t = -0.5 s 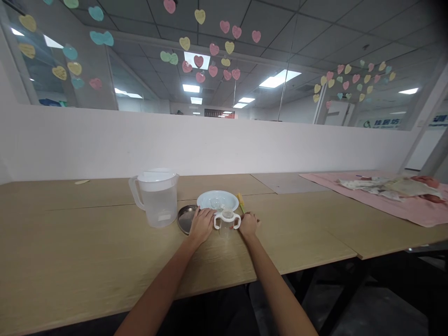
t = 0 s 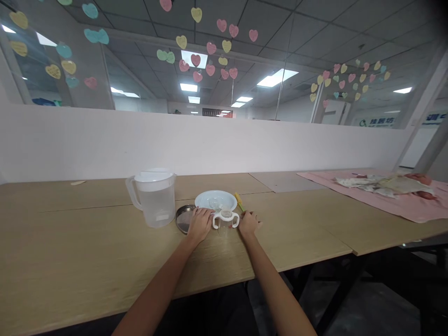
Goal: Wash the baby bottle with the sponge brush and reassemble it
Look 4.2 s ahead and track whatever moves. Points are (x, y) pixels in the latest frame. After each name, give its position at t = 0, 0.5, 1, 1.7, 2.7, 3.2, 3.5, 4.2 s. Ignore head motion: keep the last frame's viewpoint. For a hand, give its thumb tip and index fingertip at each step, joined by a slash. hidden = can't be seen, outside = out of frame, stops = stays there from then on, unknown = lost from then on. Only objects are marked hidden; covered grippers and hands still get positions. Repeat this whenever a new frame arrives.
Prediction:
left hand: (212, 214)/(215, 214) (219, 210)/(223, 200) (220, 211)/(223, 210) (213, 206)/(210, 203) (207, 204)/(208, 203) (210, 211)/(213, 211) (209, 211)/(213, 212) (207, 211)/(214, 207)

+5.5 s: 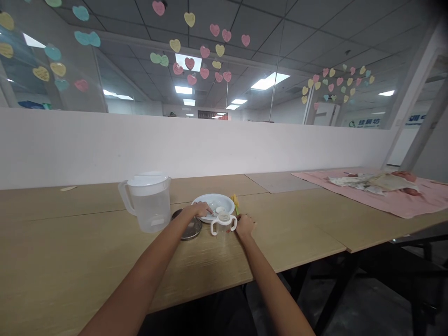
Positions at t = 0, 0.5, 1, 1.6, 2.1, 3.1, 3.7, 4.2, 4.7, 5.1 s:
yellow sponge brush with green handle: (237, 207) (237, 208) (237, 205) (238, 201) (228, 206) hidden (224, 210) (222, 211) (222, 210) (226, 206)
clear bottle nipple with weighted straw: hidden hidden hidden (208, 209) (205, 212) (201, 207) (196, 202) (194, 201) (194, 201) (183, 203)
left hand: (206, 217)/(212, 216) (212, 217)/(218, 214) (216, 212)/(218, 210) (210, 209)/(211, 208) (208, 211)/(211, 211) (202, 208)/(205, 207) (198, 205)/(197, 204) (197, 204)/(195, 202) (197, 203)/(198, 201) (181, 198)/(184, 197)

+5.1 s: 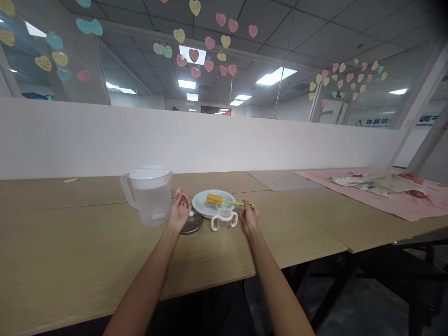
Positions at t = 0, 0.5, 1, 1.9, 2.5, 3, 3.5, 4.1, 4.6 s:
yellow sponge brush with green handle: (227, 202) (236, 198) (228, 204) (226, 199) (222, 203) (222, 204) (227, 203) stops
clear bottle nipple with weighted straw: (183, 198) (181, 203) hidden hidden hidden (181, 223) stops
left hand: (182, 192)/(185, 192) (187, 210)/(186, 208) (186, 214)/(189, 207) (199, 206)/(200, 199) (206, 205)/(203, 195) stops

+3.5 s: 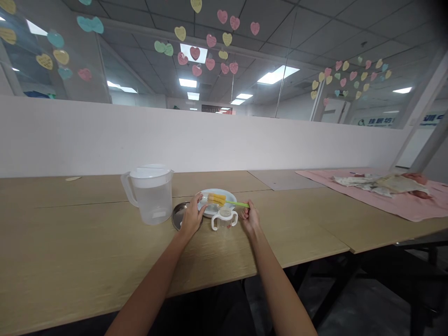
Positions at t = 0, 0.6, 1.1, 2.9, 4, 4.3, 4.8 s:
clear bottle cap: (204, 200) (205, 200) (205, 201) (205, 203) (181, 207) (181, 209) hidden
left hand: (205, 205)/(203, 196) (205, 205)/(202, 196) (205, 205)/(203, 197) (206, 207)/(206, 199) (183, 207)/(185, 197) (183, 210)/(184, 203) (199, 205)/(202, 202)

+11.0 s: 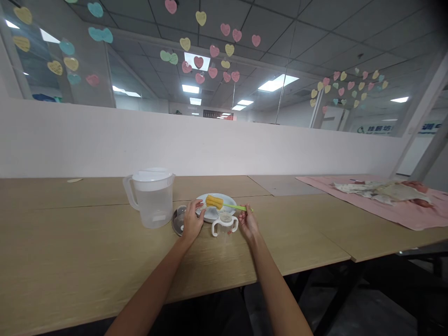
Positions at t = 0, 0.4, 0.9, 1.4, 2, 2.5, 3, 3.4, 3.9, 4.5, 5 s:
small clear silicone spout: (202, 206) (201, 207) (202, 207) (198, 207) (192, 207) hidden hidden hidden hidden hidden hidden
white bottle screw ring: hidden hidden hidden (221, 210) (221, 210) (210, 214) (209, 208) (205, 205) stops
left hand: (203, 209)/(202, 202) (202, 210)/(203, 203) (200, 209)/(203, 203) (195, 213)/(199, 203) (192, 218)/(195, 205) (202, 211)/(208, 208) (208, 213)/(208, 211) (207, 209)/(205, 210) (205, 207)/(204, 205) stops

